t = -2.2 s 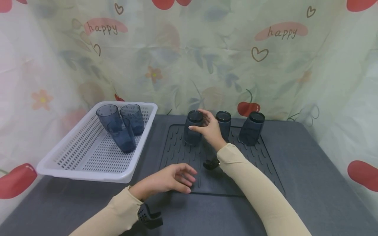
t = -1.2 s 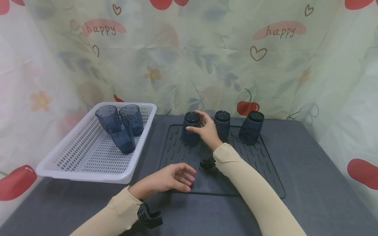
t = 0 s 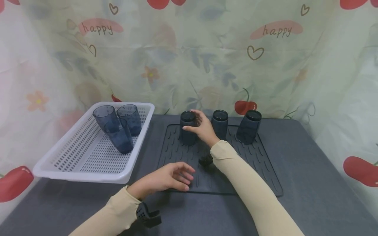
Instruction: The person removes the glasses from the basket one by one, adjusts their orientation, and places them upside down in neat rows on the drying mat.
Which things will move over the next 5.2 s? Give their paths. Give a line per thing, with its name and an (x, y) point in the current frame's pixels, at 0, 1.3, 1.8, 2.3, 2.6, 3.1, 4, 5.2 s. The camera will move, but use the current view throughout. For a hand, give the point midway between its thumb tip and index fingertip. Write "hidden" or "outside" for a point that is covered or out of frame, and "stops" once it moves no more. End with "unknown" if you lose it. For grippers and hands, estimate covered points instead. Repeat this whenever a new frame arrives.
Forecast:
left hand: (191, 177) (183, 160) (167, 139) (143, 116) (132, 111) (120, 110) (111, 110) (114, 117)

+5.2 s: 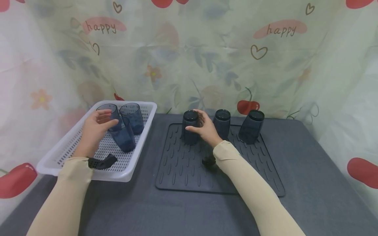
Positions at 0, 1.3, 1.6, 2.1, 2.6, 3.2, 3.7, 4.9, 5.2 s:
left hand: (117, 115) (121, 119) (121, 120) stops

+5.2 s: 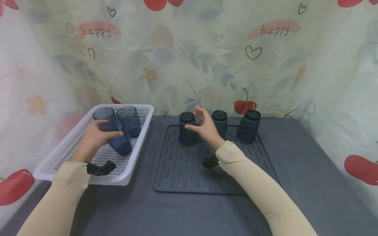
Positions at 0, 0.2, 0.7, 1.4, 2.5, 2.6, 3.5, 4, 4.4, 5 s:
dark blue translucent glass: (118, 137) (116, 137) (112, 133) (103, 122) (154, 130) (159, 132) (191, 149) (195, 154) (199, 157) (204, 164)
left hand: (118, 126) (115, 125) (110, 122) (95, 114) (140, 123) (145, 125) (175, 140) (180, 145) (182, 150) (190, 167)
right hand: (190, 116) (191, 117) (193, 118) (197, 122) (201, 134) (201, 137) (199, 152) (202, 158) (206, 160) (219, 156)

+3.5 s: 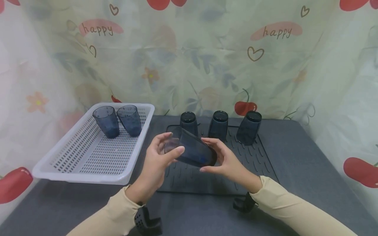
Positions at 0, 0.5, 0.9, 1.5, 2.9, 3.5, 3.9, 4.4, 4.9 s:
dark blue translucent glass: (192, 149) (196, 155) (200, 158) (205, 165) (215, 163) (239, 154) (252, 150) (259, 156) (259, 157)
left hand: (177, 140) (181, 145) (184, 151) (191, 167) (198, 170) (185, 165) stops
right hand: (200, 152) (203, 158) (207, 161) (220, 156) (220, 147) (244, 139) (256, 136) (260, 139) (261, 141)

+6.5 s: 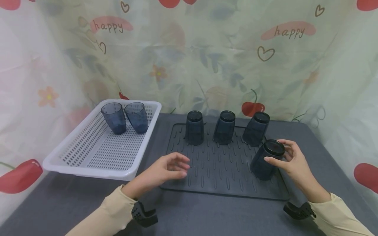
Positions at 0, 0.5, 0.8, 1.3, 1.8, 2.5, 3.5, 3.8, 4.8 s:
left hand: (188, 165) (183, 155) (174, 141) (145, 104) (130, 97) (116, 97) (108, 103) (110, 104) (114, 107)

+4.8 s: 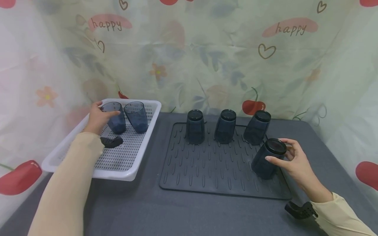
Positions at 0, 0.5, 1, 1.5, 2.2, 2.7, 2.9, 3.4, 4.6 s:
dark blue translucent glass: (115, 118) (115, 117) (115, 118) (114, 118) (114, 118) (113, 118) (114, 119) (114, 123) (116, 131)
left hand: (113, 106) (114, 107) (114, 109) (114, 109) (114, 110) (114, 110) (114, 110) (114, 114) (115, 120)

